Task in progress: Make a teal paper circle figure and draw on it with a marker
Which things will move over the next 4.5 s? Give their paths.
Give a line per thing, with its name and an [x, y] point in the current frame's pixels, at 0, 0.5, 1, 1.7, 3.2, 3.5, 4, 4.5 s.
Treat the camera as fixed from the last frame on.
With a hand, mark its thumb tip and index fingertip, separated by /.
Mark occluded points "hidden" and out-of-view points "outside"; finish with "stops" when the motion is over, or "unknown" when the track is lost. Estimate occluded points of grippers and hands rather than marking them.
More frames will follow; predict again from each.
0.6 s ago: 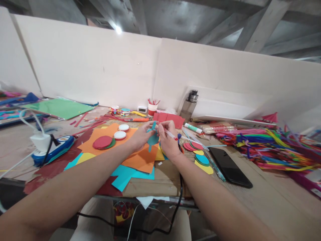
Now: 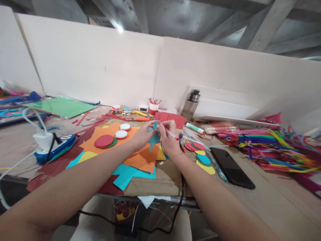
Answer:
teal paper circle figure with tabs: [154, 137] [154, 137] [154, 138] [154, 137] [149, 130] [151, 128] [158, 128] [151, 124]
left hand: [164, 129]/[163, 123] [164, 129]/[162, 123] [163, 129]/[162, 123] [163, 129]/[161, 123] [150, 127]/[150, 122] [152, 125]/[152, 118] [157, 125]/[156, 128] [151, 121]/[149, 123]
right hand: [161, 124]/[162, 126] [160, 124]/[162, 126] [161, 124]/[162, 126] [162, 123]/[163, 126] [190, 143]/[186, 143] [182, 136]/[179, 134] [156, 129]/[158, 132] [156, 131]/[157, 134]

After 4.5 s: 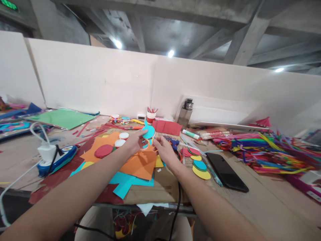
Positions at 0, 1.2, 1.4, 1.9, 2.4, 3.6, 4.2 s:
left hand: [148, 129]/[147, 131] [146, 129]/[149, 129] [147, 129]/[149, 130] [144, 129]/[147, 128] [148, 131]/[155, 129] [153, 132]/[154, 132] [145, 127]/[145, 129]
right hand: [153, 139]/[154, 142] [143, 157]/[139, 158] [142, 157]/[138, 160] [159, 130]/[159, 131] [157, 134]/[156, 131] [154, 135]/[154, 135] [163, 128]/[160, 134]

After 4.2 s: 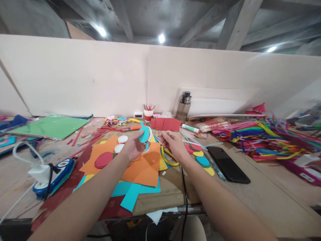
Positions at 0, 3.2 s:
teal paper circle figure with tabs: [145, 135] [151, 155]
left hand: [144, 130]/[145, 133] [106, 117]/[113, 125]
right hand: [163, 131]/[161, 137] [124, 118]/[124, 118]

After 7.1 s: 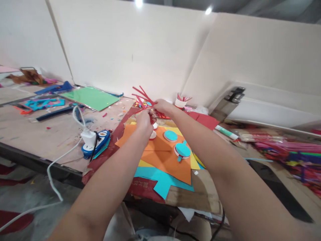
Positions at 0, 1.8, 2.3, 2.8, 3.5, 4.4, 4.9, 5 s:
bunch of red paper strips: [144, 101] hidden [164, 127] [170, 129] [175, 133] [146, 117] [133, 141] [135, 143]
single red paper strip: hidden hidden hidden hidden [198, 118] [190, 132] [186, 135] [187, 133]
right hand: [149, 105]/[149, 107] [204, 130]/[198, 133] [212, 125]/[206, 128] [177, 140]/[178, 142] [200, 129]/[200, 133] [192, 131]/[188, 137] [186, 135]/[186, 139] [188, 133]/[188, 137]

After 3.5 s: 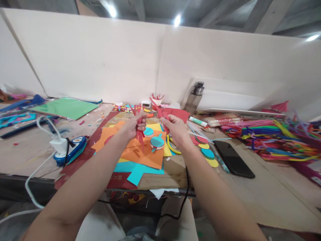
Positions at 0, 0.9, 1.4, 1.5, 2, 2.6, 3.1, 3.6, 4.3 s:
bunch of red paper strips: [139, 125] [112, 116] [104, 138] stops
single red paper strip: [157, 110] [156, 123] [153, 127] [153, 125] [157, 118] [147, 126] [151, 131] [149, 115] [158, 122]
left hand: [143, 110]/[145, 116] [120, 111]/[119, 110] [116, 124]/[106, 124] [123, 121]/[115, 124] [159, 114]/[159, 115] [142, 111]/[145, 112] [148, 116]/[150, 116] [154, 115]/[155, 118] [161, 115]/[165, 122]
right hand: [159, 119]/[163, 123] [157, 122]/[155, 128] [153, 126]/[154, 130] [154, 125]/[155, 128] [157, 124]/[157, 128] [153, 126]/[152, 135] [159, 128]/[150, 119] [153, 125]/[152, 127] [159, 123]/[158, 130]

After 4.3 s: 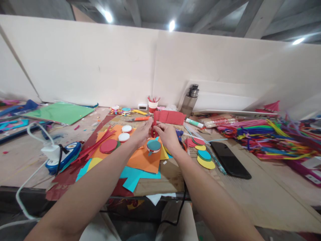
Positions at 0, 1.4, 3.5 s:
single red paper strip: [154, 125] [152, 124] [163, 124]
left hand: [156, 118]/[161, 125] [151, 116]/[159, 122] [164, 129]/[163, 131]
right hand: [155, 126]/[154, 133] [155, 131]/[154, 137] [169, 116]/[167, 118]

